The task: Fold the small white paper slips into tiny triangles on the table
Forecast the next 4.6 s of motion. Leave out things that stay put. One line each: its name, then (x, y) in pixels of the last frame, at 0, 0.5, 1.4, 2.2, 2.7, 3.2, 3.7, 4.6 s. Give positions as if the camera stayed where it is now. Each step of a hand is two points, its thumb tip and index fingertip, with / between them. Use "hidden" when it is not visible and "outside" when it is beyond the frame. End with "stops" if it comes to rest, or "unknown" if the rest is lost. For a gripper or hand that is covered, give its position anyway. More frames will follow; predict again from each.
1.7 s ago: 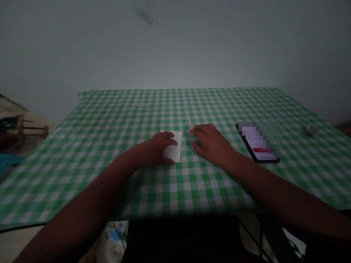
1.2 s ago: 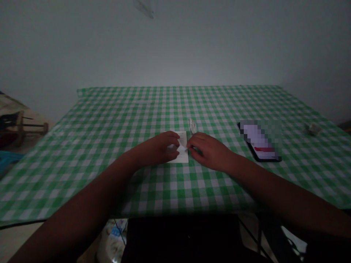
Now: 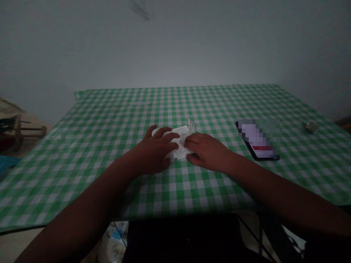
white printed paper slip: (180, 142) (180, 140) (201, 169) (200, 165) (203, 155) (209, 152) (175, 157) (180, 155)
white printed paper slip: hidden hidden (174, 175) (173, 171) (167, 161) (163, 152) (158, 115) (182, 133)
left hand: (168, 160)/(177, 151) (173, 155)/(178, 151) (179, 151)/(180, 154) (174, 151)/(174, 150) (169, 144)/(169, 144) (160, 137)/(159, 137) (153, 116)/(151, 116) (180, 145)/(179, 137)
right hand: (188, 157)/(185, 150) (179, 165)/(180, 149) (193, 153)/(190, 152) (194, 149)/(191, 149) (198, 140)/(197, 140) (201, 137)/(202, 137) (187, 162)/(180, 165) (194, 141)/(184, 140)

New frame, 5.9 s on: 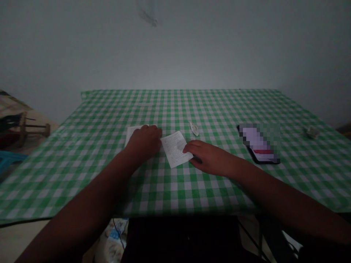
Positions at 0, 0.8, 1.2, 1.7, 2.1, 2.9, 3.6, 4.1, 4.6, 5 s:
white printed paper slip: (176, 149) (185, 152) (190, 160) (188, 157) (185, 154) (184, 154) (184, 154) (184, 155) (184, 156) (184, 148)
left hand: (157, 140)/(159, 139) (179, 159)/(184, 160) (182, 159)/(188, 159) (183, 159)/(182, 152) (176, 154)/(179, 153) (172, 152)/(179, 154) (177, 157)/(180, 152) (177, 157)/(180, 152) (178, 156)/(181, 153) (177, 153)/(179, 149)
right hand: (192, 160)/(182, 155) (193, 150)/(190, 150) (191, 152)/(187, 150) (189, 152)/(187, 154) (188, 168)/(184, 152) (188, 161)/(178, 153) (186, 162)/(178, 153) (185, 163)/(179, 155) (186, 166)/(181, 157) (188, 159)/(180, 154)

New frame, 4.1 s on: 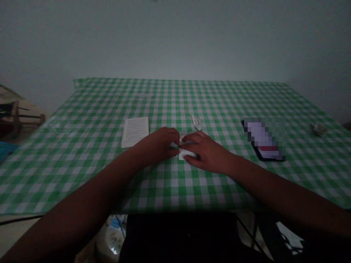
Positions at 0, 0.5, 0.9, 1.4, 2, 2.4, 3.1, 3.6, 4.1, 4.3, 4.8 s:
white printed paper slip: (185, 150) (185, 151) (185, 142) (184, 142) (185, 141) (184, 141) (185, 142) (187, 144) stops
right hand: (185, 158)/(179, 150) (187, 161)/(182, 152) (189, 154)/(181, 148) (189, 155)/(183, 154) (188, 155)/(184, 156) (188, 155)/(183, 157) (191, 152)/(185, 153) (192, 144)/(190, 146) (192, 137)/(190, 141) (192, 136)/(189, 140) (192, 133)/(186, 133)

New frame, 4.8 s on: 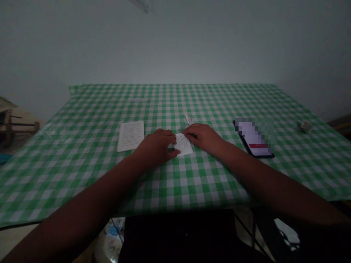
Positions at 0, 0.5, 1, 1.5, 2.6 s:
right hand: (186, 136)/(181, 135) (192, 146)/(182, 136) (189, 141)/(183, 138) (196, 155)/(184, 139) (187, 132)/(187, 133)

